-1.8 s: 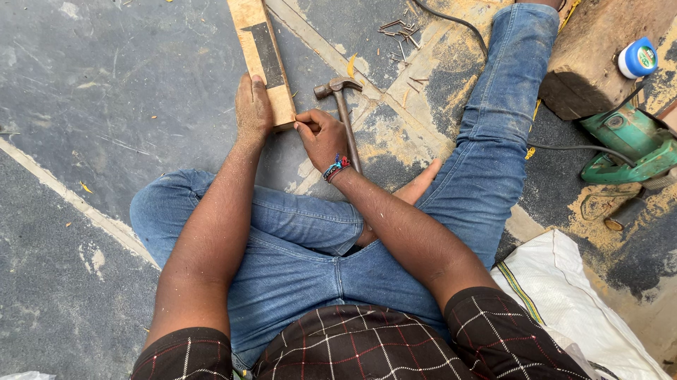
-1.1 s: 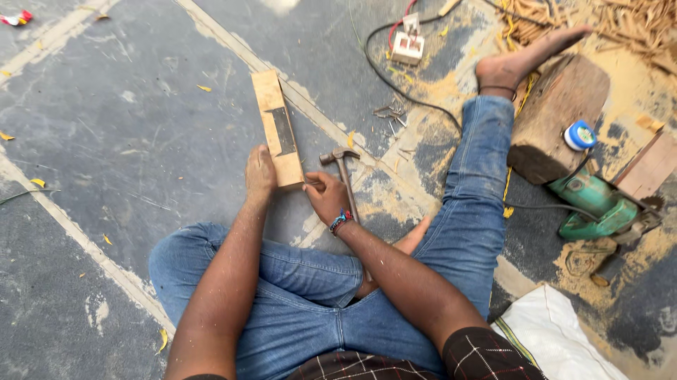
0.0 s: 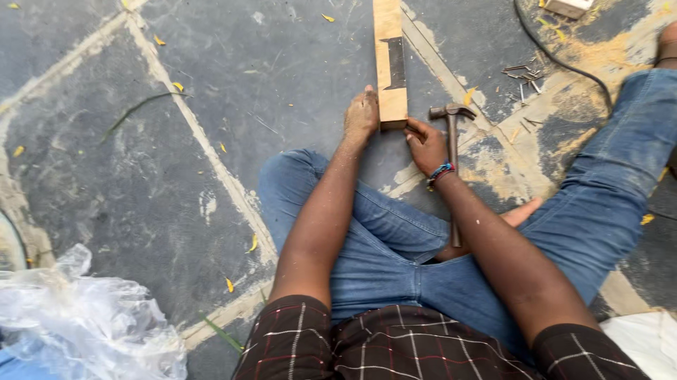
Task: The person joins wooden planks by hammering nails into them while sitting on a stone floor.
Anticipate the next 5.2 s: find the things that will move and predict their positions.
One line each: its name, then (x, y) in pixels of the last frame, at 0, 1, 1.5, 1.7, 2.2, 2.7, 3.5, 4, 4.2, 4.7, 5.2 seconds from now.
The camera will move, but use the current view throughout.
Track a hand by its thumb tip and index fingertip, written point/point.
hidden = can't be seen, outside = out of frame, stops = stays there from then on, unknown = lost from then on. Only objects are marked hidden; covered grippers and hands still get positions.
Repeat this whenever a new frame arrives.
claw hammer: (453, 156) (453, 156) (453, 156) (453, 156) (453, 156) (453, 156) (453, 156) (451, 155) (456, 149) (470, 110) (452, 112)
small metal nail: hidden hidden hidden hidden hidden (526, 128) (457, 145) (399, 103) stops
left hand: (368, 87)/(371, 95) (385, 120)/(385, 105) (384, 119)/(383, 104) (382, 119)/(382, 104) (390, 128)/(385, 108) (419, 127)/(421, 106) (454, 145)/(457, 140) (397, 101)/(395, 94) stops
right hand: (407, 135)/(405, 117) (405, 128)/(405, 115) (403, 131)/(403, 115) (403, 131)/(402, 115) (504, 94)/(502, 93) (540, 126)/(533, 123) (461, 143)/(468, 144) (440, 185)/(446, 180) (450, 169)/(447, 167) (459, 174)/(454, 168) (453, 175)/(453, 166)

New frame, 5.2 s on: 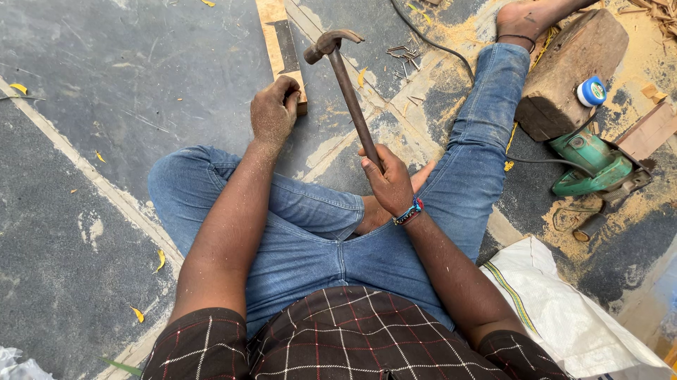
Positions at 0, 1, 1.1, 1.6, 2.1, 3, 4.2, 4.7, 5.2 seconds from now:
stacked wooden planks with dark patch: (281, 45) (281, 45) (281, 45) (281, 45) (280, 45) (279, 71) (283, 70) (279, 63) (280, 63)
claw hammer: (351, 100) (336, 112) (337, 117) (344, 117) (327, 115) (348, 152) (385, 111) stops
small metal nail: (297, 92) (299, 94) hidden hidden hidden hidden (301, 109) stops
left hand: (297, 93)/(294, 86) (298, 96)/(290, 79) (298, 97)/(290, 81) (297, 95)/(291, 79) (284, 94)/(270, 58) (285, 99)/(276, 98) stops
right hand: (364, 161)/(362, 153) (363, 165)/(371, 143) (363, 166)/(371, 143) (364, 161)/(373, 137) (366, 156)/(373, 131) (371, 190)/(376, 185) (304, 123)/(302, 114) stops

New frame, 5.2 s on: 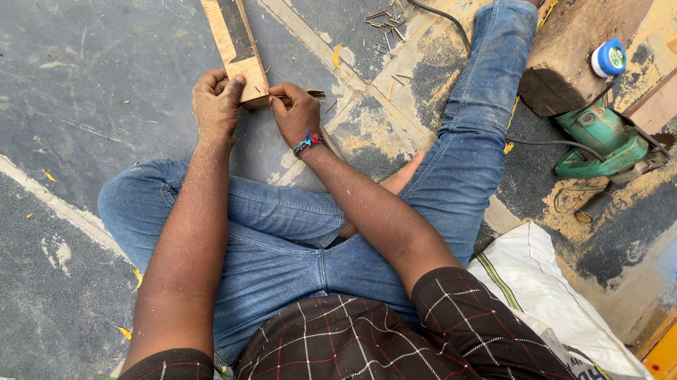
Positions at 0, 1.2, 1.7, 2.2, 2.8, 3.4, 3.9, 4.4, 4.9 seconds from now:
stacked wooden planks with dark patch: (234, 30) (246, 31) (241, 23) (235, 27) (238, 22) (235, 20) (239, 29) (247, 21) (254, 21)
claw hammer: (324, 135) (324, 135) (324, 135) (324, 135) (324, 135) hidden hidden (234, 162) (242, 162)
left hand: (241, 76)/(233, 72) (258, 69)/(251, 69) (250, 61)/(250, 65) (242, 45)/(236, 56) (243, 42)/(238, 55) (245, 40)/(236, 51) (239, 45)/(223, 29) (255, 22)/(239, 24) (257, 19)/(244, 21)
right hand: (273, 97)/(272, 93) (283, 83)/(286, 91) (281, 86)/(286, 95) (275, 93)/(279, 95) (290, 97)/(282, 92) (273, 87)/(280, 95) (277, 94)/(285, 101) (302, 121)/(308, 108) (349, 167)/(347, 160)

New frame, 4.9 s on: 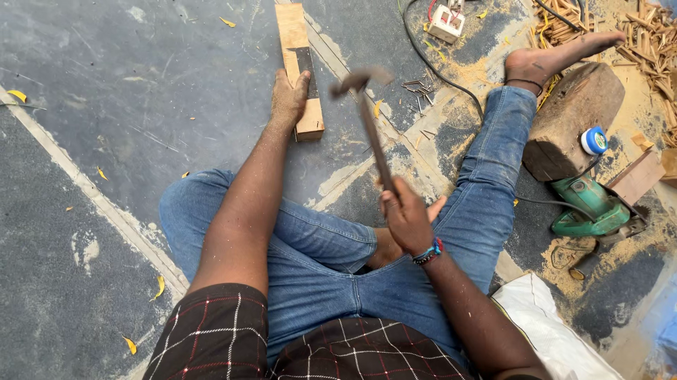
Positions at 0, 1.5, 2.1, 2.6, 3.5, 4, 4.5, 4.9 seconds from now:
stacked wooden planks with dark patch: (300, 72) (303, 66) (300, 68) (296, 72) (295, 106) (292, 95) (285, 84) (289, 72)
claw hammer: (372, 137) (381, 139) (380, 130) (376, 143) (374, 145) (373, 147) (410, 117) (410, 117)
left hand: (305, 70)/(290, 71) (309, 66)/(294, 68) (306, 71)/(293, 72) (282, 62)/(293, 67) (273, 83)/(282, 91) (279, 74)/(275, 72) (278, 70)/(274, 75) (274, 70)/(270, 79)
right hand: (381, 189)/(376, 185) (396, 167)/(401, 163) (381, 177)/(377, 177) (370, 185)/(368, 188) (366, 185)/(367, 186) (363, 192)/(371, 184) (338, 140)/(337, 136) (317, 134)/(314, 129)

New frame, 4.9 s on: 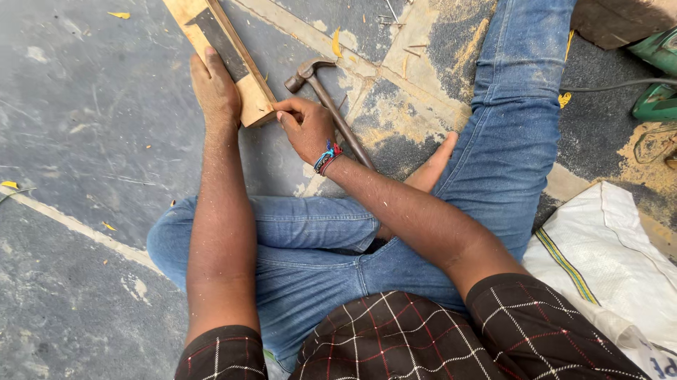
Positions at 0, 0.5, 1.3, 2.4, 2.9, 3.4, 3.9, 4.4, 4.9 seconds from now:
stacked wooden planks with dark patch: (221, 46) (222, 48) (264, 51) (238, 25) (242, 24) (235, 11) (239, 11) (240, 10) (240, 16)
claw hammer: (334, 112) (334, 112) (290, 116) (334, 127) (343, 83) (282, 113) (265, 147) (289, 133) (296, 130)
left hand: (206, 49)/(215, 56) (204, 46)/(213, 54) (239, 35)/(239, 43) (241, 26)/(238, 37) (241, 18)/(237, 32) (243, 15)/(238, 30) (241, 4)/(235, 18) (244, 5)/(235, 15) (242, 10)/(235, 25)
right hand: (279, 114)/(275, 107) (279, 111)/(274, 106) (318, 124)/(318, 102) (379, 149)/(391, 128) (411, 125)/(413, 97) (378, 126)/(376, 98) (361, 137)/(351, 107) (366, 132)/(363, 103) (371, 132)/(363, 100)

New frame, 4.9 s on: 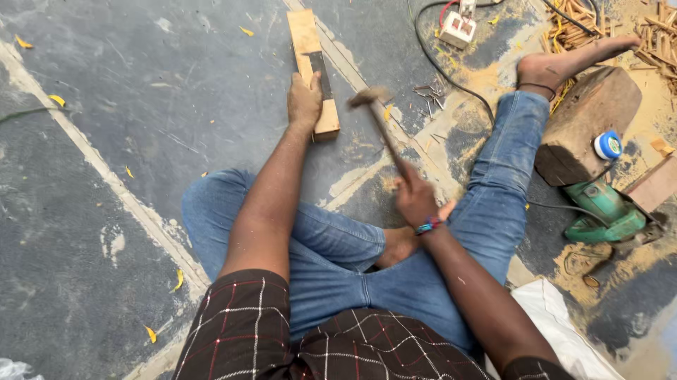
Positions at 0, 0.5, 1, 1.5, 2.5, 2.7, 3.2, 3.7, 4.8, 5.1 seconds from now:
claw hammer: (388, 139) (384, 138) (389, 132) (443, 143) (394, 147) (389, 153) (387, 150) (386, 151) (380, 134) (363, 140)
left hand: (317, 72)/(302, 80) (316, 74)/(301, 81) (308, 71)/(297, 77) (373, 152)/(374, 135) (313, 109)/(311, 103) (315, 112)/(315, 109) (316, 113)/(315, 111) (317, 111)/(315, 109) (319, 116)/(314, 103) (319, 113)/(314, 99)
right hand: (397, 176)/(400, 152) (397, 176)/(402, 154) (395, 177)/(389, 167) (433, 164)/(429, 162) (393, 174)/(388, 170) (390, 179)/(385, 174) (387, 177)/(385, 175) (387, 179)/(385, 175) (391, 176)/(394, 159) (383, 181)/(383, 162)

